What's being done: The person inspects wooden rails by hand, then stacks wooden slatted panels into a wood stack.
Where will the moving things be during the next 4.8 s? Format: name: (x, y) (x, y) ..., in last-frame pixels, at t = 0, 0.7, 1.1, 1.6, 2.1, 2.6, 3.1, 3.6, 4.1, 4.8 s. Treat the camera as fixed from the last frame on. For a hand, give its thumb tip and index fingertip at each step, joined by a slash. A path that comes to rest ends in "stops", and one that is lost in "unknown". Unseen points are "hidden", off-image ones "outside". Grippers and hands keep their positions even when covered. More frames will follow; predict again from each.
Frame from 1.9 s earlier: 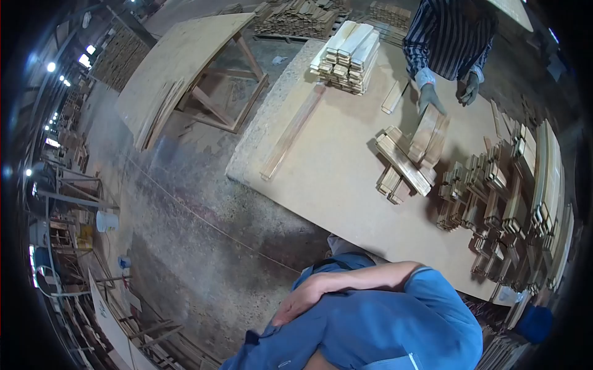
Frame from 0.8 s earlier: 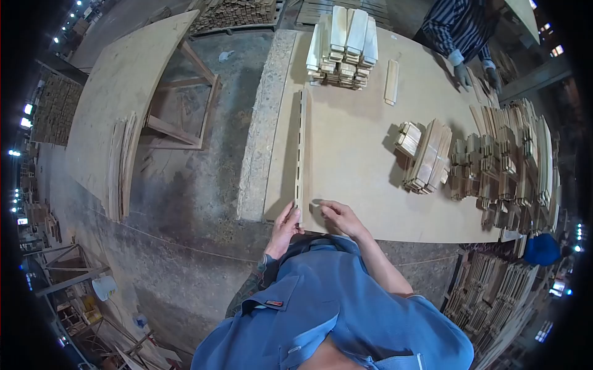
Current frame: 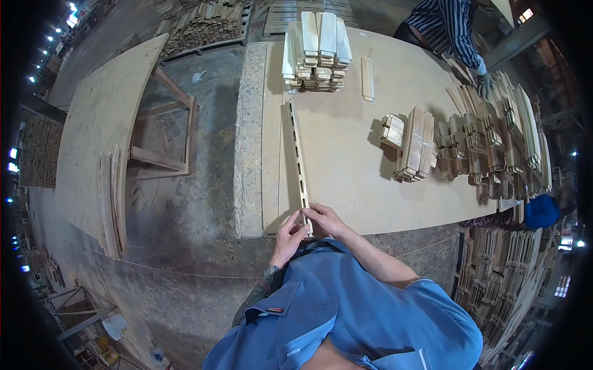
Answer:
long wooden rail with slots: (299, 163) (298, 163) (298, 163) (297, 164) (297, 164) (299, 154) (280, 188) (278, 192) (284, 193) (280, 196)
left hand: (309, 227)/(299, 211) (304, 221)/(294, 210) (304, 220)/(298, 210) (305, 220)/(297, 210) (304, 220)/(298, 210) (299, 224)/(296, 212) (248, 197)/(245, 179) (256, 211)/(241, 191) (255, 217)/(243, 196) (257, 223)/(239, 200)
right hand: (305, 209)/(302, 209) (306, 214)/(305, 212) (307, 213)/(305, 212) (307, 213)/(305, 212) (307, 213)/(305, 212) (309, 219)/(306, 210) (353, 207)/(342, 184) (352, 173)/(370, 148) (356, 174)/(381, 145) (355, 175)/(377, 147)

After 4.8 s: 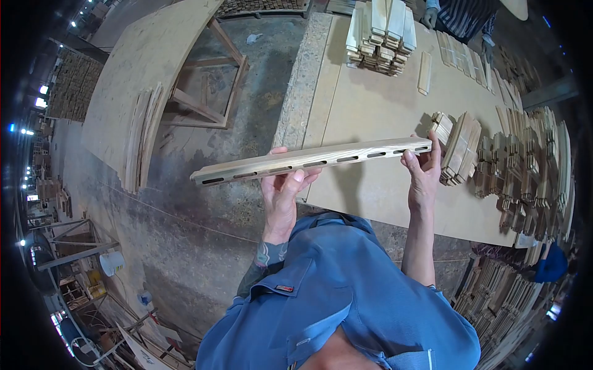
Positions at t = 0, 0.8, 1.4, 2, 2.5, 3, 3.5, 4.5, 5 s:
long wooden rail with slots: (324, 155) (320, 159) (335, 127) (314, 151) (307, 168) (305, 174) (313, 156) (405, 148) (319, 141)
left hand: (298, 172)/(285, 146) (291, 163)/(283, 145) (297, 146)/(294, 141) (281, 152)/(290, 139) (327, 176)/(304, 151) (328, 186)/(301, 158) (328, 169)/(316, 144) (306, 175)/(303, 168) (299, 166)/(297, 158)
right hand: (405, 151)/(429, 133) (403, 158)/(417, 141) (357, 171)/(363, 158) (365, 190)/(346, 200) (385, 175)/(373, 184) (382, 173)/(370, 180) (364, 208)/(365, 208) (395, 185)/(408, 171) (341, 183)/(347, 164)

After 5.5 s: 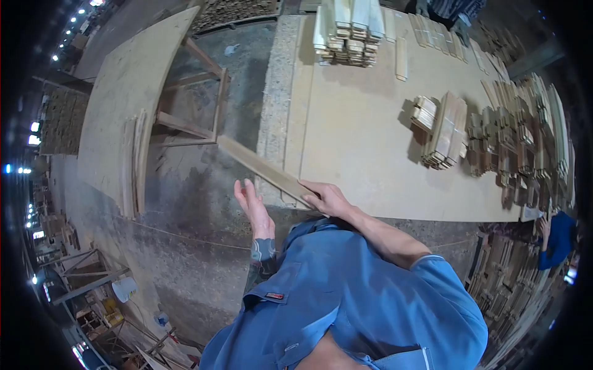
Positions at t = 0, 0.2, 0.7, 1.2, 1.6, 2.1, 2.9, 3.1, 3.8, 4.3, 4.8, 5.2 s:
long wooden rail with slots: (270, 173) (272, 186) (285, 181) (298, 177) (305, 174) (304, 175) (305, 171) (304, 171) (299, 172) (298, 173) (289, 174) (293, 173)
left hand: (246, 183)/(241, 181) (215, 187)/(233, 173) (257, 183)/(246, 167) (213, 185)/(222, 169) (217, 181)/(203, 166) (223, 185)/(200, 169) (242, 179)/(204, 170) (259, 179)/(234, 164) (286, 183)/(247, 161) (292, 183)/(250, 160) (284, 185)/(237, 165) (281, 184)/(235, 165)
right hand: (308, 196)/(306, 178) (317, 205)/(308, 193) (383, 167)/(370, 174) (408, 159)/(400, 168) (413, 157)/(406, 169) (414, 155)/(406, 167) (418, 153)/(410, 166) (418, 153)/(409, 165) (408, 153)/(396, 165) (397, 154)/(388, 161) (351, 175)/(406, 131) (351, 177)/(403, 131)

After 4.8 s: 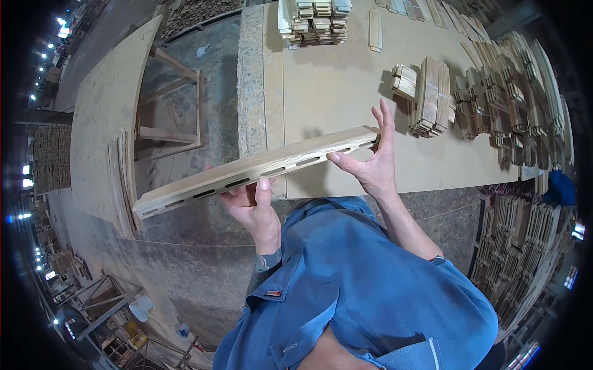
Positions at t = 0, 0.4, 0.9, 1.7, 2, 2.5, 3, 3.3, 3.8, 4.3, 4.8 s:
long wooden rail with slots: (265, 167) (269, 166) (265, 165) (264, 170) (258, 171) (251, 171) (253, 170) (245, 145) (271, 140) (283, 146) (289, 162)
left hand: (262, 180)/(212, 167) (258, 180)/(210, 168) (236, 180)/(202, 170) (217, 184)/(203, 167) (216, 186)/(210, 164) (232, 183)/(222, 159) (271, 174)/(245, 153) (281, 166)/(254, 143) (257, 153)/(265, 131) (266, 154)/(273, 134) (274, 171)/(281, 160)
right hand: (331, 157)/(384, 102) (332, 160)/(381, 102) (341, 160)/(348, 125) (357, 163)/(347, 145) (350, 167)/(344, 148) (325, 171)/(329, 151) (303, 176)/(310, 157) (290, 172)/(293, 159) (280, 167)/(285, 159) (280, 136)/(288, 130) (306, 88)/(307, 86)

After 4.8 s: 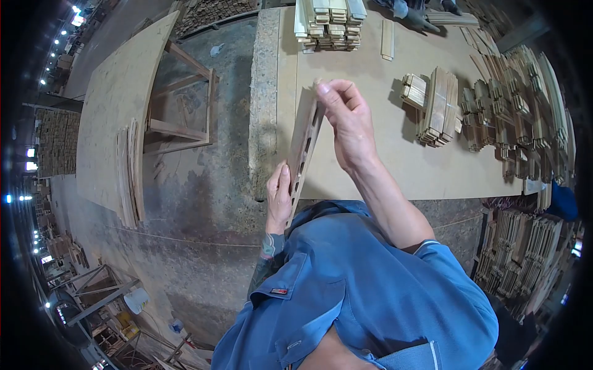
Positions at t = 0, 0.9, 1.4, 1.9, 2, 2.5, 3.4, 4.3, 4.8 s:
long wooden rail with slots: (300, 159) (304, 175) (299, 185) (295, 188) (294, 191) (278, 203) (279, 199) (241, 172) (256, 170)
left hand: (284, 168)/(291, 159) (301, 184)/(299, 172) (308, 202)/(291, 174) (306, 204)/(287, 178) (304, 205)/(287, 178) (291, 206)/(285, 179) (293, 199)/(286, 175) (225, 162)/(225, 152) (206, 183)/(220, 158)
right hand: (322, 88)/(323, 86) (326, 133)/(338, 99) (335, 140)/(346, 105) (331, 146)/(344, 107) (333, 146)/(343, 109) (330, 152)/(336, 130) (325, 152)/(346, 125) (313, 190)/(322, 148) (349, 155)/(356, 122)

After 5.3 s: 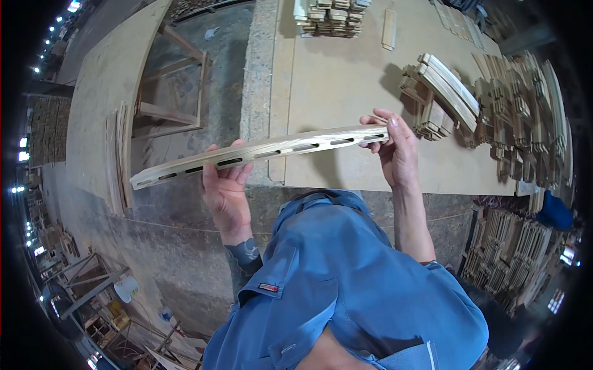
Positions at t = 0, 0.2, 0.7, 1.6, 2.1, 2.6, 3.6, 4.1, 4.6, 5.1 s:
long wooden rail with slots: (266, 152) (270, 150) (267, 154) (263, 167) (254, 163) (261, 142) (263, 143) (234, 150) (249, 136) (279, 132)
left hand: (201, 167)/(216, 144) (199, 167)/(214, 144) (202, 183)/(207, 153) (224, 203)/(197, 163) (211, 194)/(191, 161) (201, 161)/(196, 135) (187, 161)/(199, 136) (203, 165)/(217, 139) (235, 156)/(254, 142) (289, 135)/(276, 126)
right hand: (393, 117)/(374, 111) (396, 117)/(375, 112) (389, 116)/(370, 112) (371, 132)/(364, 106) (360, 134)/(363, 101) (354, 134)/(371, 96) (347, 152)/(367, 111) (320, 173)/(328, 135) (321, 156)/(324, 160) (325, 155)/(310, 162)

